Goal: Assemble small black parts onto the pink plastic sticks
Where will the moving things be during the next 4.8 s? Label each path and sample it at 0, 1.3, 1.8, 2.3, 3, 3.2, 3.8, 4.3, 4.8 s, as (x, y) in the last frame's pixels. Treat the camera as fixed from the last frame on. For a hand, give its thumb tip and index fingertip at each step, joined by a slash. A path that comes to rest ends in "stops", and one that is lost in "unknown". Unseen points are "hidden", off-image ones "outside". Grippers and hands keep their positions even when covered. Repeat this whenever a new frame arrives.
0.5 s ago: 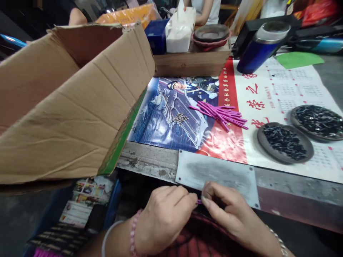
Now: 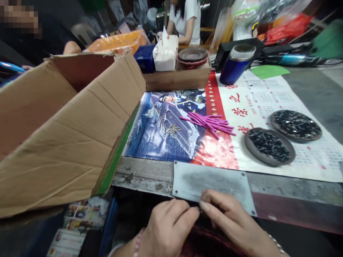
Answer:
pink plastic stick: hidden hidden hidden (199, 191) (206, 192) (206, 194) (211, 206) (212, 209) (211, 204)
right hand: (201, 200)/(212, 217) (176, 130)/(179, 127) (203, 190)/(190, 188) (219, 196)/(210, 191) (215, 193)/(214, 198) (212, 196)/(210, 197) (209, 207)/(217, 217) (211, 210)/(220, 221) (214, 206)/(212, 209)

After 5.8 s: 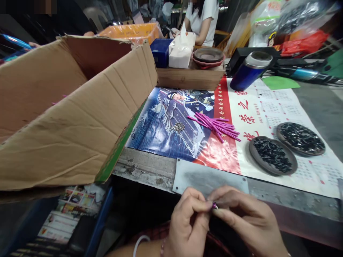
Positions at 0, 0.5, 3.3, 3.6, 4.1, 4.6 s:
pink plastic stick: (214, 206) (212, 196) (209, 214) (205, 206) (206, 210) (206, 213)
left hand: (204, 207)/(212, 215) (203, 201)/(212, 206) (201, 222)/(209, 225) (198, 213)/(203, 217) (202, 213)/(206, 222) (198, 216)/(204, 223)
right hand: (213, 208)/(217, 215) (213, 200)/(215, 206) (210, 222)/(210, 226) (206, 208)/(206, 217) (211, 204)/(209, 223) (209, 218)/(205, 232)

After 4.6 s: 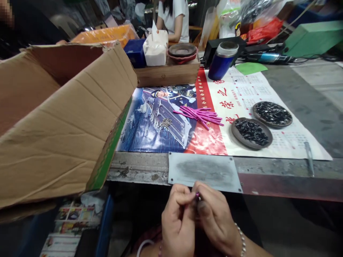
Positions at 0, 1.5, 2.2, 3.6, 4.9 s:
pink plastic stick: (197, 196) (199, 184) hidden hidden hidden
left hand: (191, 200)/(197, 204) (190, 192)/(180, 185) (196, 204)/(203, 208) (183, 203)/(189, 205) unknown
right hand: (198, 198)/(199, 213) (214, 186)/(203, 191) (208, 197)/(212, 218) (191, 192)/(189, 203) unknown

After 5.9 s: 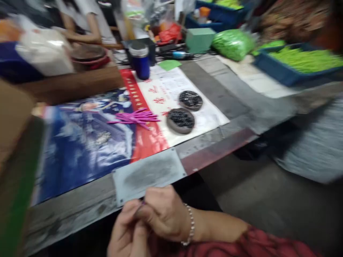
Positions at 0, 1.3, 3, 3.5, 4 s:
pink plastic stick: (142, 203) hidden hidden (115, 243) (122, 231)
left hand: (142, 217)/(136, 214) (127, 193)/(139, 192) unknown
right hand: (138, 213)/(151, 219) (157, 203)/(161, 211) unknown

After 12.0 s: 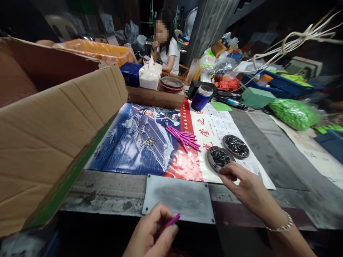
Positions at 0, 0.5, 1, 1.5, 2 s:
pink plastic stick: (172, 221) (171, 225) (170, 229) (159, 208) (161, 217)
small black part: hidden hidden (215, 174) (171, 213) (168, 222)
right hand: (221, 171)/(222, 175) (216, 168)/(215, 169) (214, 175)/(216, 180) (174, 218)/(167, 217) (169, 225)/(168, 224)

